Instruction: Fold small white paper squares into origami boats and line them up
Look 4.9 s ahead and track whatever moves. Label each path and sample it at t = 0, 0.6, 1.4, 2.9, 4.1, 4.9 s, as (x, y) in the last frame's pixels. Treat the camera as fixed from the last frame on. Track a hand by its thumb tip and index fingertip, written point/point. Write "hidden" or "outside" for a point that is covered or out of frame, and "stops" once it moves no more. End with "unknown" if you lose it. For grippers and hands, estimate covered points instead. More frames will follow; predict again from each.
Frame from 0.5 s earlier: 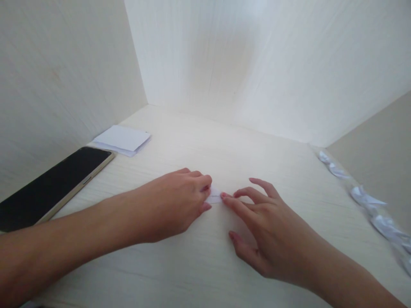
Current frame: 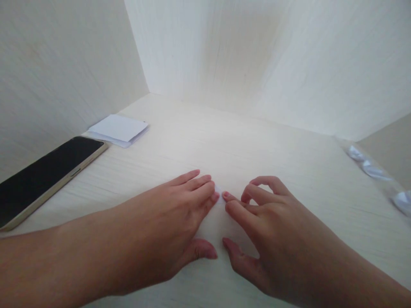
white paper being folded into an origami boat: (218, 193) (213, 200) (205, 209) (226, 189) (225, 189) (227, 195)
left hand: (220, 247)/(217, 203) (232, 255)/(221, 200) (203, 189)/(196, 193) (234, 200)/(208, 183) (230, 191)/(216, 165) (228, 203)/(226, 189)
right hand: (225, 234)/(223, 207) (218, 241)/(223, 221) (225, 222)/(216, 203) (240, 192)/(244, 182) (236, 199)/(225, 188) (231, 196)/(237, 193)

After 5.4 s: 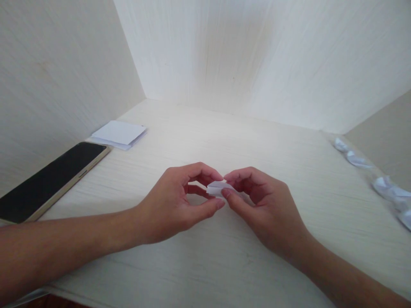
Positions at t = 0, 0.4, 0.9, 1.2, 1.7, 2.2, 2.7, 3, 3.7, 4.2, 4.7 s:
white paper being folded into an origami boat: (221, 188) (218, 187) (220, 193) (219, 190) (219, 192) (219, 195) (228, 188) (218, 193) (214, 178) (216, 183) (221, 183)
left hand: (225, 201)/(224, 185) (223, 189)/(224, 191) (212, 193)/(221, 194) (214, 191)/(219, 196) (214, 192)/(216, 197) (215, 196)/(204, 208) (209, 186)/(207, 192) (223, 203)/(215, 209) (214, 179)/(211, 188) (217, 185)/(193, 172) (216, 186)/(223, 187)
right hand: (221, 188)/(223, 184) (223, 192)/(224, 188) (229, 193)/(224, 194) (228, 193)/(224, 185) (225, 190)/(223, 181) (222, 192)/(222, 186) (231, 187)/(230, 179) (223, 194)/(222, 185) (237, 177)/(240, 170) (228, 185)/(226, 187) (229, 186)/(224, 187)

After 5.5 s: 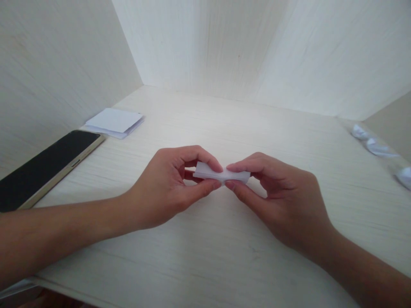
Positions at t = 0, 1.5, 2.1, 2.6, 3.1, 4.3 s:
white paper being folded into an origami boat: (223, 175) (223, 176) (225, 177) (225, 179) (210, 167) (227, 173)
left hand: (223, 183)/(222, 175) (223, 178)/(222, 176) (226, 181)/(224, 182) (225, 182)/(226, 186) (213, 161)/(208, 168) (234, 192)/(230, 185)
right hand: (228, 179)/(225, 172) (228, 178)/(220, 180) (228, 179)/(220, 185) (229, 181)/(218, 188) (265, 138)/(259, 149) (234, 165)/(233, 182)

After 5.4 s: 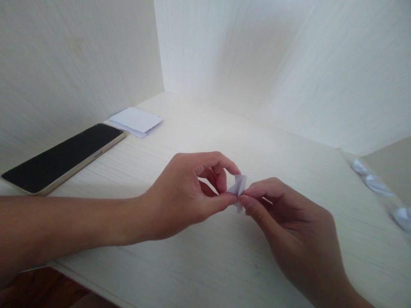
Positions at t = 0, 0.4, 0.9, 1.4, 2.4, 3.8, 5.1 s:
white paper being folded into an origami boat: (239, 191) (248, 189) (249, 192) (240, 193) (241, 196) (240, 184) (239, 211)
left hand: (239, 199)/(240, 181) (232, 194)/(234, 202) (242, 204)/(244, 213) (237, 190)/(236, 185) (241, 198)/(234, 187) (248, 190)/(234, 181) (246, 221)/(237, 212)
right hand: (242, 195)/(243, 201) (244, 192)/(246, 193) (250, 189)/(246, 186) (244, 188)/(242, 181) (247, 187)/(249, 184) (243, 186)/(236, 190) (244, 203)/(240, 200)

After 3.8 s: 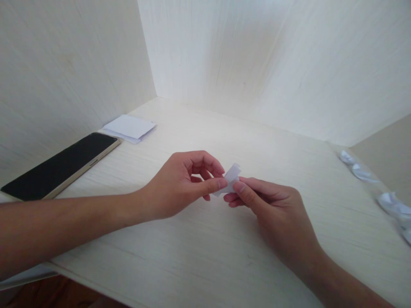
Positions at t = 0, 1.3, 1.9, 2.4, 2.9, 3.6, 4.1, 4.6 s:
white paper being folded into an origami boat: (229, 181) (227, 204) (228, 206) (229, 203) (230, 205) (222, 213) (224, 196) (225, 178)
left hand: (235, 185)/(224, 178) (235, 214)/(226, 206) (230, 209)/(233, 211) (228, 205)/(233, 204) (234, 209)/(236, 210) (243, 192)/(226, 206) (222, 168)/(229, 188) (218, 158)/(222, 158)
right hand: (231, 181)/(225, 186) (229, 197)/(228, 194) (227, 200)/(233, 199) (234, 198)/(233, 200) (226, 202)/(237, 199) (227, 217)/(239, 203) (230, 228)/(236, 200) (232, 201)/(237, 179)

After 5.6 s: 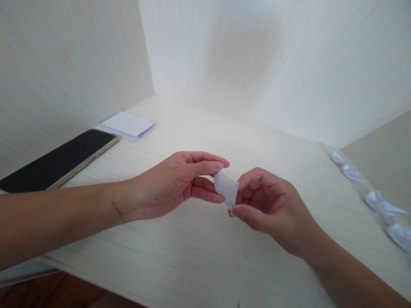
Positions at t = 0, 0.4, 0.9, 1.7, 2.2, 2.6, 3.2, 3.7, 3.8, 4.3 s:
white paper being folded into an origami boat: (227, 187) (226, 189) (223, 188) (225, 184) (225, 187) (225, 186) (226, 181) (233, 180) (234, 180) (236, 176)
right hand: (229, 210)/(238, 194) (230, 203)/(234, 196) (232, 201)/(234, 192) (232, 204)/(235, 190) (234, 201)/(237, 199) (236, 198)/(235, 198) (235, 195)/(240, 190) (250, 188)/(251, 187) (258, 191)/(253, 184) (256, 183)/(258, 177)

